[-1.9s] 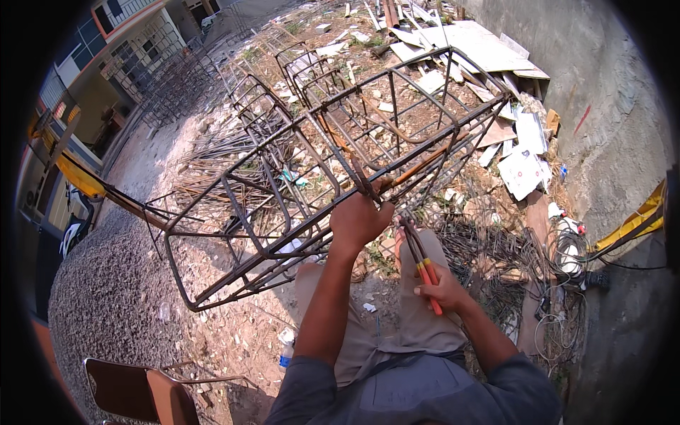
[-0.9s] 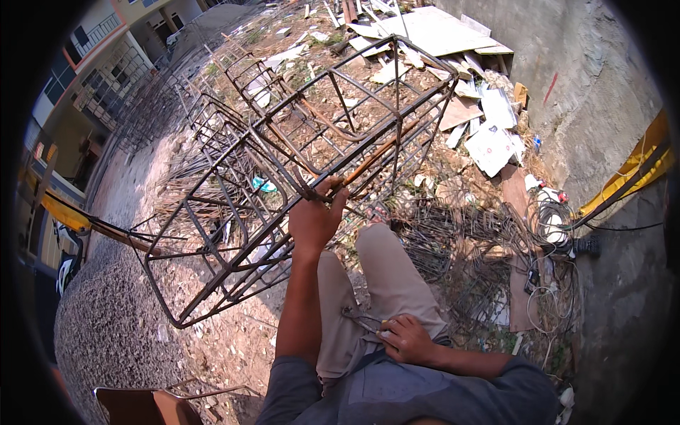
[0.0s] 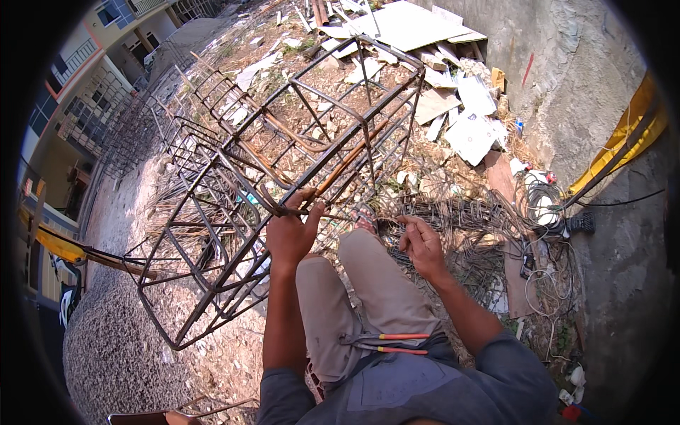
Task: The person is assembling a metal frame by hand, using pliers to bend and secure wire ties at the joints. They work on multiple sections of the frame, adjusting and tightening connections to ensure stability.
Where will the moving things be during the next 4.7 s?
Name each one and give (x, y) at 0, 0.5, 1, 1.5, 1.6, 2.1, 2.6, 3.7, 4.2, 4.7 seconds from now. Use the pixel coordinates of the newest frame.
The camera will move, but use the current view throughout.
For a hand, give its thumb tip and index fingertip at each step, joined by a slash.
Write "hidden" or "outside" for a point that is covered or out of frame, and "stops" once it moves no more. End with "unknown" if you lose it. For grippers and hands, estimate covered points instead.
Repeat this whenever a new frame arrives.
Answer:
rebar cage frame: (278, 189) (279, 182) (280, 181) (289, 171) (299, 169) (311, 166) (285, 181) (286, 192) stops
left hand: (321, 206)/(310, 191) (324, 213)/(307, 194) (375, 222)/(365, 204) (356, 150)/(346, 149) (356, 149)/(348, 139) (356, 156)/(342, 156) (366, 162)/(355, 158) (364, 153)/(361, 157) (369, 160)/(362, 156) (364, 157)/(357, 155)
right hand: (408, 226)/(398, 221) (376, 128)/(374, 136) (376, 132)/(373, 131) (382, 137)/(372, 145) (389, 144)/(377, 152) (383, 169)/(374, 175) (365, 179)/(359, 179) (369, 165)/(364, 162) (382, 169)/(377, 171) (372, 162)/(366, 159)

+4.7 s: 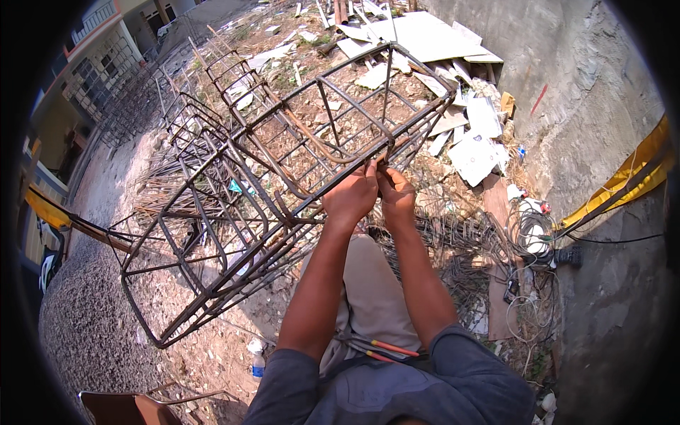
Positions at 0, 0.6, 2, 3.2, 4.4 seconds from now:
rebar cage frame: (287, 189) (281, 184) (279, 178) (286, 176) (279, 177)
left hand: (371, 166)/(364, 163) (370, 174)/(357, 162) (367, 174)/(369, 162) (341, 164)/(336, 155) (363, 151)/(364, 155)

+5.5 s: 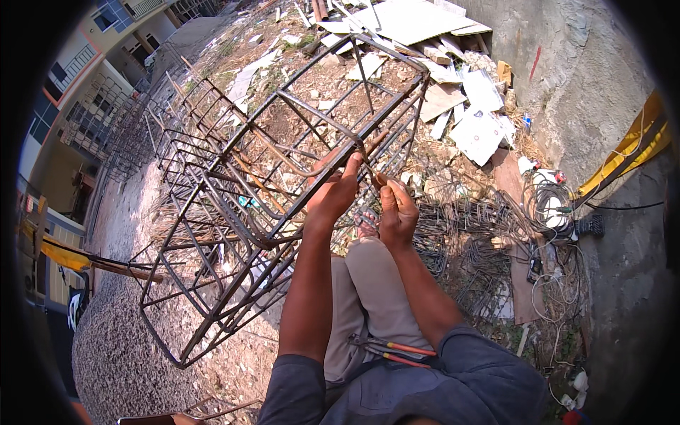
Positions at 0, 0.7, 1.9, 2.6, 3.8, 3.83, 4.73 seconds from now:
orange-handled pliers: (389, 350) (389, 350) (389, 350) (389, 350) (389, 350) (389, 350) (374, 339)
left hand: (356, 158)/(349, 161) (359, 159)/(353, 160) (359, 163)/(361, 153) (368, 166)/(354, 152) stops
right hand: (384, 189)/(382, 179) (391, 166)/(384, 165) (382, 142)/(390, 147) (378, 164)/(379, 160) (380, 162)/(382, 163) (376, 165)/(378, 169) (381, 341)/(383, 334)

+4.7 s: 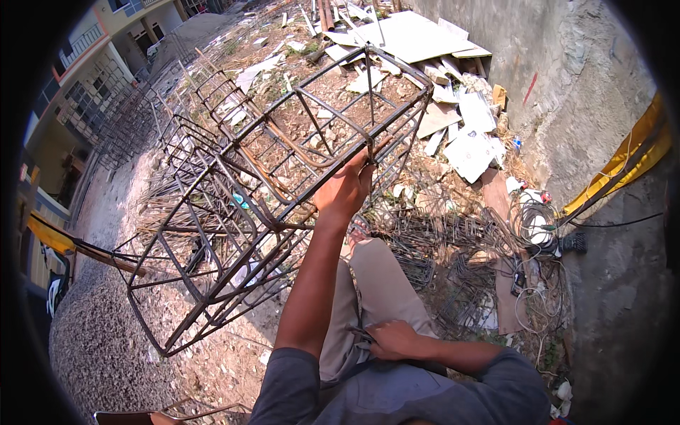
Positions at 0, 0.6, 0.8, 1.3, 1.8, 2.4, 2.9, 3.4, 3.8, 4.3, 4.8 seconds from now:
orange-handled pliers: (370, 339) (423, 209) (413, 180) (405, 178) (412, 203) (420, 195) (409, 204) (421, 191) (414, 197) stops
left hand: (376, 167)/(367, 159) (372, 167)/(367, 162) (374, 169)/(369, 162) (373, 166)/(372, 156) (381, 164)/(382, 150) (376, 164)/(375, 153) (370, 165)/(367, 158) stops
right hand: (375, 342)/(377, 336) (419, 221)/(420, 209) (421, 196)/(417, 166) (421, 195)/(415, 162) (402, 200)/(405, 213) (421, 212)/(425, 203) (415, 239)/(416, 215) (430, 210)/(436, 184) (418, 216)/(418, 224) (435, 219)/(442, 188) (420, 218)/(419, 210)

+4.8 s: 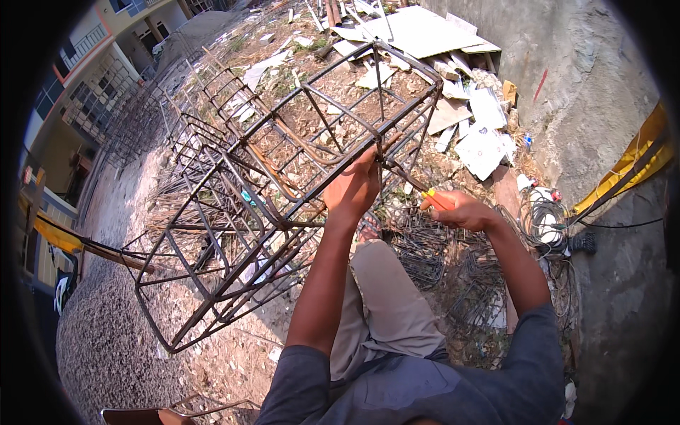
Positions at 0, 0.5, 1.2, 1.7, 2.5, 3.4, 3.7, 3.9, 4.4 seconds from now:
orange-handled pliers: (425, 192) (421, 197) (428, 194) (411, 224) (436, 290) (392, 344) stops
rebar cage frame: (284, 191) (284, 194) (284, 194) (286, 195) (284, 204) (272, 211) (256, 212) (257, 218) (255, 218)
thin wire tie: hidden hidden hidden hidden hidden hidden hidden (260, 292) (240, 283)
left hand: (374, 166)/(375, 156) (376, 165)/(378, 149) (376, 180)/(380, 154) (391, 184)/(381, 167) (393, 177)/(390, 174) (375, 222)/(371, 224) (320, 261)/(331, 268) (268, 297)/(282, 291) (241, 281)/(242, 272)
right hand: (429, 217)/(427, 209) (418, 223)/(429, 221) (428, 210)/(436, 202) (406, 238)/(401, 244) (427, 306)/(423, 294) (298, 229)/(313, 183) (274, 222)/(304, 179) (279, 216)/(305, 173) (286, 207)/(294, 168)

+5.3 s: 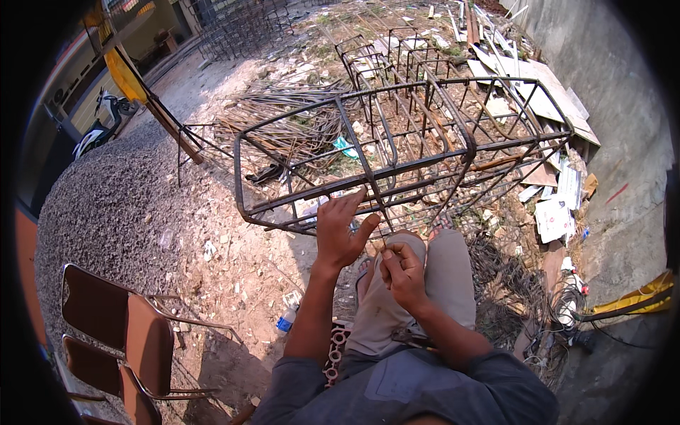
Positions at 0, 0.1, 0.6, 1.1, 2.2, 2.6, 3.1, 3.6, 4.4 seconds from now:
thin wire tie: (382, 242) (390, 245) (381, 239) (376, 282) (377, 213) (374, 216) (374, 208) stops
left hand: (378, 217)/(364, 190) (377, 215)/(364, 189) (366, 201)/(361, 191) (368, 191)/(362, 195) (362, 200)/(367, 190) (363, 197)/(366, 188) (375, 208)/(366, 194) (373, 208)/(367, 200) (365, 206)/(365, 190)
right hand: (384, 251)/(381, 250) (393, 257)/(389, 257) (383, 246)/(381, 248) (381, 290)/(380, 290) (379, 211)/(379, 214) (376, 209)/(374, 211) (376, 210)/(372, 213) (373, 221)/(371, 221) (379, 220)/(377, 216)

